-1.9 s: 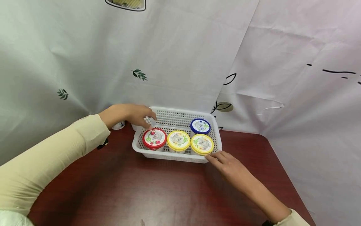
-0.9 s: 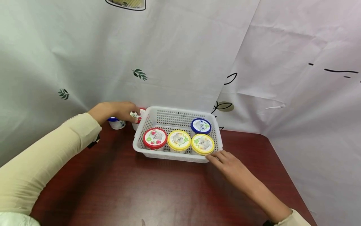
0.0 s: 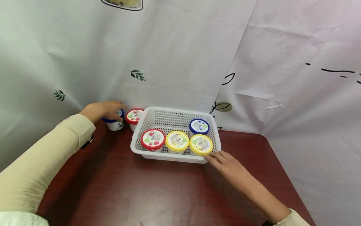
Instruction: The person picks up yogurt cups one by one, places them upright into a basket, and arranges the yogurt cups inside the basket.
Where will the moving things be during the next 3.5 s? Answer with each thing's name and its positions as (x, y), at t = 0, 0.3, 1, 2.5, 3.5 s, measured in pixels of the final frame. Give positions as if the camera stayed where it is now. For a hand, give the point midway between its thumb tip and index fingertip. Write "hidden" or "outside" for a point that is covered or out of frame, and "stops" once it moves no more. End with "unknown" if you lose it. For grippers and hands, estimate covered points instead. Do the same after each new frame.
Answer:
left hand: (119, 115) (116, 115) (115, 116) (114, 123) (115, 116)

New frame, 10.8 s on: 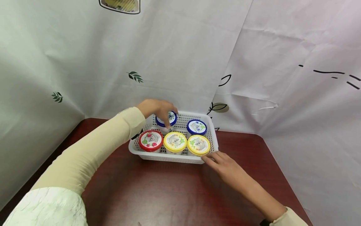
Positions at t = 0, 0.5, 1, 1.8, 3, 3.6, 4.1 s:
yogurt cup with blue lid: (166, 122) (170, 123) (172, 124) (175, 126) stops
left hand: (171, 121) (175, 122) (178, 124) (181, 126) (182, 125) (180, 125) (174, 124)

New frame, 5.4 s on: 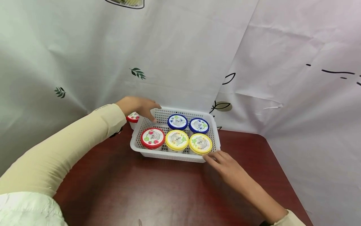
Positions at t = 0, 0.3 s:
left hand: (154, 115) (147, 112)

